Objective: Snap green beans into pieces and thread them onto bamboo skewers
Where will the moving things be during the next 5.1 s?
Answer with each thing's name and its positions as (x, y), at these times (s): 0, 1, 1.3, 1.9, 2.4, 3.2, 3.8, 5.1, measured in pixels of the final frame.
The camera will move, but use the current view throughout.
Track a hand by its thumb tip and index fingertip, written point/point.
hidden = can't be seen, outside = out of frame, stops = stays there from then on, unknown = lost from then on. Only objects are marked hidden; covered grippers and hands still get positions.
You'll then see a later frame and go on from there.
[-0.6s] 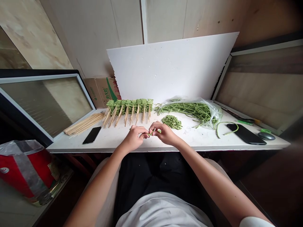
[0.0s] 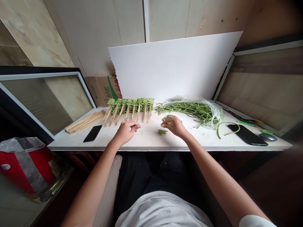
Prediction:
left hand: (138, 126)/(140, 128) (140, 132)/(146, 127) (144, 132)/(148, 126) (147, 130)/(149, 131) (145, 131)/(150, 135) (143, 130)/(145, 132) (148, 130)/(148, 122) (143, 128)/(148, 132)
right hand: (161, 125)/(162, 126) (162, 125)/(162, 130) (160, 123)/(160, 128) (149, 132)/(149, 131) (151, 131)/(151, 133) (160, 127)/(162, 129) (149, 128)/(149, 131) (151, 129)/(150, 131)

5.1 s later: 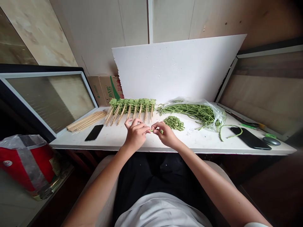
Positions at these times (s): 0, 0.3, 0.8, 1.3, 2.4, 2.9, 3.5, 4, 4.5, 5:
green bean: (149, 131) (150, 131) (149, 129) (150, 131) (144, 126) (148, 126) (149, 128) (151, 128) (151, 130) (151, 132)
left hand: (145, 128)/(150, 133) (147, 128)/(150, 132) (151, 129)/(151, 130) (151, 131)/(152, 133) (146, 126)/(146, 127) (149, 127)/(148, 125) (151, 129)/(150, 127) (151, 128)/(152, 128) (153, 130)/(152, 133) (150, 132)/(152, 136)
right hand: (153, 129)/(152, 131) (152, 129)/(152, 130) (152, 128)/(152, 130) (152, 130)/(153, 132) (161, 129)/(162, 130) (161, 130)/(162, 129) (152, 131)/(153, 128) (151, 130)/(152, 128) (151, 128)/(152, 131) (152, 131)/(153, 132)

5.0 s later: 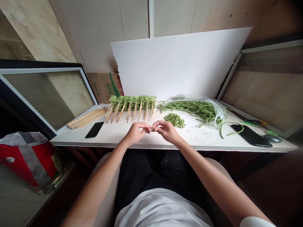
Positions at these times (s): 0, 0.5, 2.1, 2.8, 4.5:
short green bean piece: hidden hidden (152, 131) (154, 123) (161, 114)
left hand: (150, 129)/(152, 133) (153, 135)/(152, 139) (153, 130)/(152, 123) unknown
right hand: (152, 128)/(153, 130) (154, 131)/(155, 132) (153, 129)/(152, 132) (155, 124)/(156, 123) (160, 117)/(160, 119)

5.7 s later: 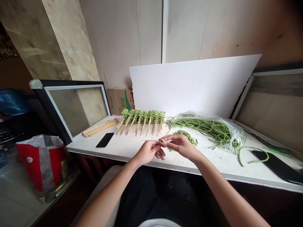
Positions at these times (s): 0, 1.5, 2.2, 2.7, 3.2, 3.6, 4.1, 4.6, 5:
bamboo skewer: (154, 144) (163, 132) (163, 131) (161, 132) (161, 137) (161, 138) (160, 135) stops
short green bean piece: (162, 140) (188, 121) (185, 124) (184, 125) (171, 132) (167, 135) (164, 133) stops
left hand: (164, 143)/(165, 148) (150, 139)/(155, 138) (149, 137)/(152, 137) (145, 136)/(148, 138) (152, 140)/(155, 144) (155, 140)/(155, 146) (152, 138)/(153, 144) stops
right hand: (165, 143)/(162, 142) (189, 122)/(185, 122) (187, 124)/(184, 124) (185, 125)/(182, 125) (171, 133)/(171, 135) (169, 137)/(168, 137) (175, 148)/(173, 147) (174, 139)/(173, 139) (175, 135)/(176, 135)

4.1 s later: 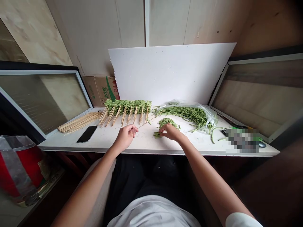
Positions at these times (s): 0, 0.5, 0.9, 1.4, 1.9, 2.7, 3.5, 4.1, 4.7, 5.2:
short green bean piece: hidden (159, 128) (160, 122) (168, 113) (166, 114) (165, 115) (166, 112) (161, 116) (151, 122) (149, 120)
left hand: (137, 127)/(138, 133) (137, 127)/(137, 132) (136, 127)/(137, 132) (136, 127)/(137, 131) (135, 128)/(137, 132) (134, 129)/(136, 133) (137, 128)/(136, 129) (131, 129)/(136, 131) (134, 130)/(138, 133) (133, 128)/(136, 131)
right hand: (161, 134)/(158, 134) (159, 126)/(158, 126) (159, 122)/(160, 123) (169, 113)/(166, 113) (168, 112)/(165, 113) (167, 113)/(164, 114) (167, 111)/(166, 112) (160, 116)/(160, 117) (152, 121)/(152, 124) (155, 120)/(151, 122)

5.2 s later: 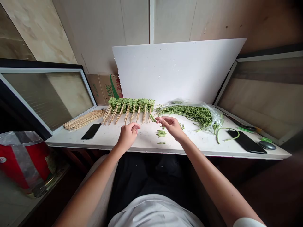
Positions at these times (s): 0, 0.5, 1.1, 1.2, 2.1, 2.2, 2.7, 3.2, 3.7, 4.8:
short green bean piece: (161, 143) (161, 142) (170, 117) (170, 115) (170, 112) (170, 112) (170, 112) (169, 113) (169, 114) (156, 122)
right hand: (159, 118)/(155, 121) (160, 145)/(160, 142) (169, 118)/(169, 118) (171, 117)/(170, 116) (171, 112)/(169, 113) (171, 112)/(169, 113) (171, 112)/(168, 114) (170, 113)/(168, 114) (170, 113)/(168, 115) (155, 121)/(155, 123)

